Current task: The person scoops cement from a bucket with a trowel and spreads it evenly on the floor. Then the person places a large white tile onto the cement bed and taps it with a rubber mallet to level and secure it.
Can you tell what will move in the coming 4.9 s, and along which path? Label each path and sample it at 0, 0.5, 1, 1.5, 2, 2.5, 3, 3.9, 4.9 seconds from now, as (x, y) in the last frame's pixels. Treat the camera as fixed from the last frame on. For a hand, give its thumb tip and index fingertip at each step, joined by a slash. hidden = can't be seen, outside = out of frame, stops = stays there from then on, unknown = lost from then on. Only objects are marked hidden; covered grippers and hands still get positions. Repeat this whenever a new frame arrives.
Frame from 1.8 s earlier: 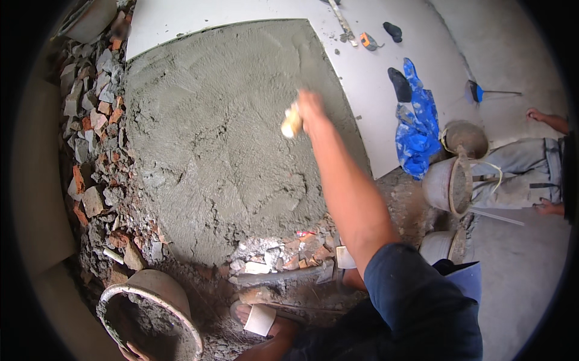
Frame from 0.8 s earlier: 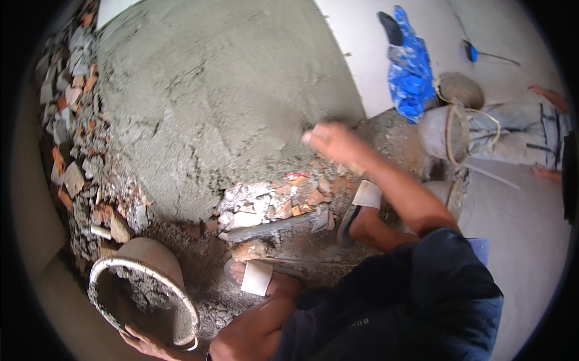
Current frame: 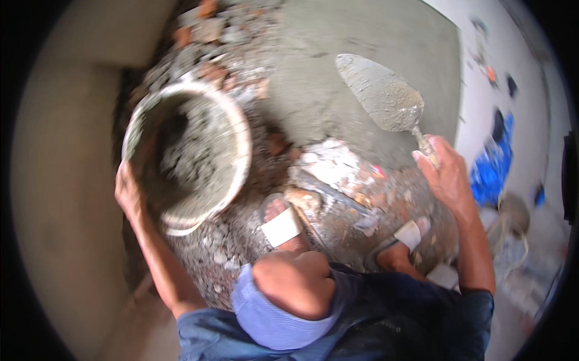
steel trowel with wooden handle: (403, 116) (254, 120) (276, 161) (375, 141) (392, 182) (409, 178) (409, 170) (429, 186) (194, 142)
pale cement bucket with yellow handle: (187, 156) (214, 143) (210, 142) (198, 149) (188, 156) (174, 155) (171, 152) (172, 155) (181, 149)
left hand: (125, 163)/(125, 159) (144, 137)/(132, 135) (131, 145)/(126, 138) (128, 152)/(124, 144) (123, 158)/(120, 148) (118, 160)/(115, 151) (116, 159)/(114, 150) (119, 159)/(116, 150) (117, 167)/(114, 159)
right hand: (418, 154)/(426, 144) (267, 125)/(269, 126) (314, 182)/(312, 166) (367, 172)/(372, 165) (382, 204)/(389, 202) (403, 202)/(408, 201) (406, 194)/(412, 189) (432, 195)/(423, 201) (248, 178)/(248, 151)

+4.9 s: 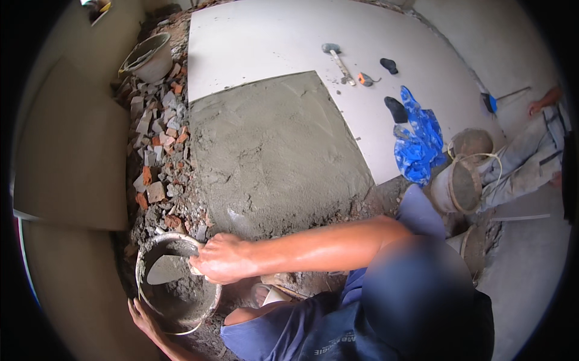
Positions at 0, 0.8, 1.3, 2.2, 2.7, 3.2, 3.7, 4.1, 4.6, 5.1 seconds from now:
steel trowel with wooden handle: (181, 268) (190, 261) (205, 268) (205, 268) (205, 268) (379, 267) (442, 251) (452, 256) stops
pale cement bucket with yellow handle: (178, 282) (175, 279) (175, 279) (175, 279) (179, 276) (344, 290) (418, 257) stops
left hand: (136, 303)/(131, 300) (150, 342)/(139, 340) (224, 203)/(244, 180) (197, 336)/(197, 351) (132, 299)/(143, 316) outside (441, 273)/(432, 289) (217, 358)/(217, 340) (67, 308)/(70, 304) unknown
right hand: (213, 272)/(207, 258) (212, 264)/(197, 249) (295, 165)/(295, 154) (453, 319)/(459, 288) outside/(398, 345) (393, 355)/(405, 339) (391, 357)/(405, 336) (397, 334)/(406, 330) outside (369, 358)/(375, 338)

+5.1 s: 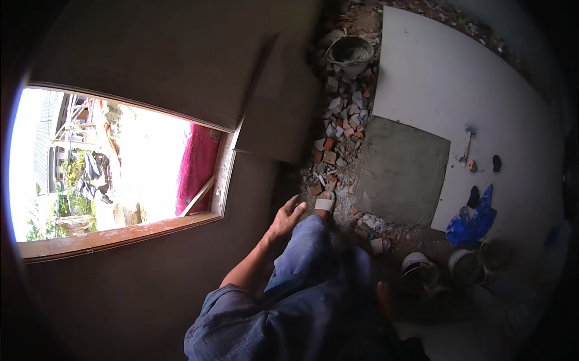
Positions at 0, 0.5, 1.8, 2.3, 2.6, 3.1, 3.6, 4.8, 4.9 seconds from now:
large white glossy tile: (279, 104) (279, 104) (335, 121) (346, 124) (352, 128) (353, 132) (343, 123) (323, 142) (327, 143)
left hand: (303, 204)/(298, 197) (263, 148)/(246, 142) (331, 161)/(322, 148) (347, 168)/(335, 153) (357, 173)/(345, 157) (354, 187)/(341, 176) (342, 158)/(332, 149) (308, 106)/(294, 120) (311, 105)/(296, 117)
right hand: (377, 279)/(380, 279) (381, 289)/(383, 291) (390, 258)/(393, 266) (368, 172)/(370, 179) (358, 129)/(369, 138) (364, 131)/(374, 140) (341, 125)/(347, 135) (374, 209)/(368, 225) (372, 220)/(361, 231)

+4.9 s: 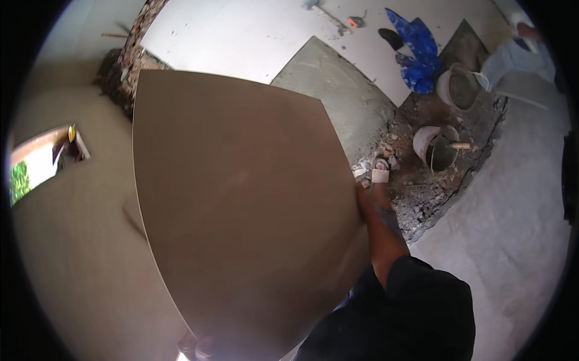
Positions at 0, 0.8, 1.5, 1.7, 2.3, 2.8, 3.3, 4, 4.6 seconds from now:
large white glossy tile: (249, 208) (329, 123) (324, 106) (322, 106) (320, 106) (318, 106) (315, 112) (314, 110) (324, 90)
left hand: (190, 320)/(201, 315) (252, 127)/(251, 140) (259, 94)/(258, 103) (257, 89)/(256, 98) (256, 91)/(255, 100) (253, 88)/(250, 98) (259, 95)/(254, 96) (267, 120)/(250, 116) (324, 93)/(314, 82)
right hand: (356, 184)/(362, 194) (393, 181)/(388, 178) (383, 161)/(378, 155) (381, 158)/(377, 153) (379, 161)/(373, 156) (376, 160)/(369, 157) (372, 161)/(368, 160) (363, 136)/(372, 130) (334, 75)/(343, 64)

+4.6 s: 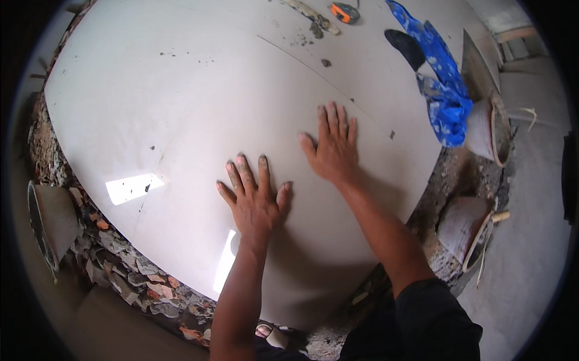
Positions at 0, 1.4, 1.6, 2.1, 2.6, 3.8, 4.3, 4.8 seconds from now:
large white glossy tile: (285, 176) (276, 210) stops
grey rubber mallet with wooden handle: (306, 12) (301, 73) (303, 230) (254, 269) (233, 278) (148, 264) (272, 288) (363, 245)
left hand: (285, 183)/(259, 159) (294, 171)/(265, 144) (288, 191)/(262, 156) (267, 267)/(228, 239) (268, 268)/(226, 239) unknown
right hand: (304, 137)/(324, 108) (341, 124)/(335, 125) (346, 210)/(345, 200) (307, 249)/(317, 234) (277, 248)/(289, 235) (217, 242)/(235, 229) (300, 253)/(307, 243) (356, 256)/(362, 250)

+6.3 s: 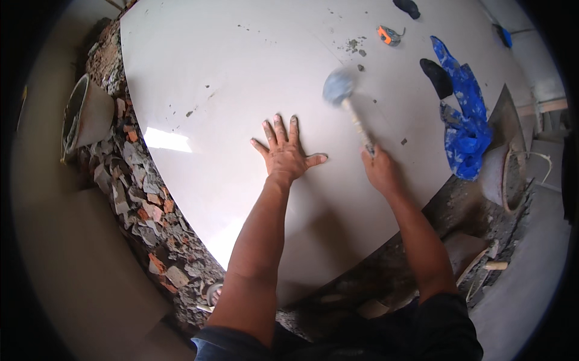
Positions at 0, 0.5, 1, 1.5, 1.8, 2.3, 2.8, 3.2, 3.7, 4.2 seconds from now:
grey rubber mallet with wooden handle: (349, 108) (347, 101) (322, 69) (392, 126) (386, 160) (393, 204) (391, 212) (405, 227) (429, 187) (357, 212)
left hand: (328, 160)/(292, 118) (324, 179)/(290, 140) (323, 177)/(290, 139) (322, 178)/(288, 138) (319, 175)/(286, 136) (335, 221)/(307, 185) (333, 223)/(306, 186) (332, 222)/(306, 184) (326, 264)/(276, 257) (327, 260)/(282, 251)
right hand: (367, 137)/(375, 144) (361, 145)/(370, 144) (337, 111)/(350, 116) (379, 159)/(384, 164) (381, 194)/(388, 193) (393, 240)/(399, 238) (392, 242)/(398, 242) (396, 243)/(399, 244) (418, 231)/(405, 233) (374, 239)/(379, 236)

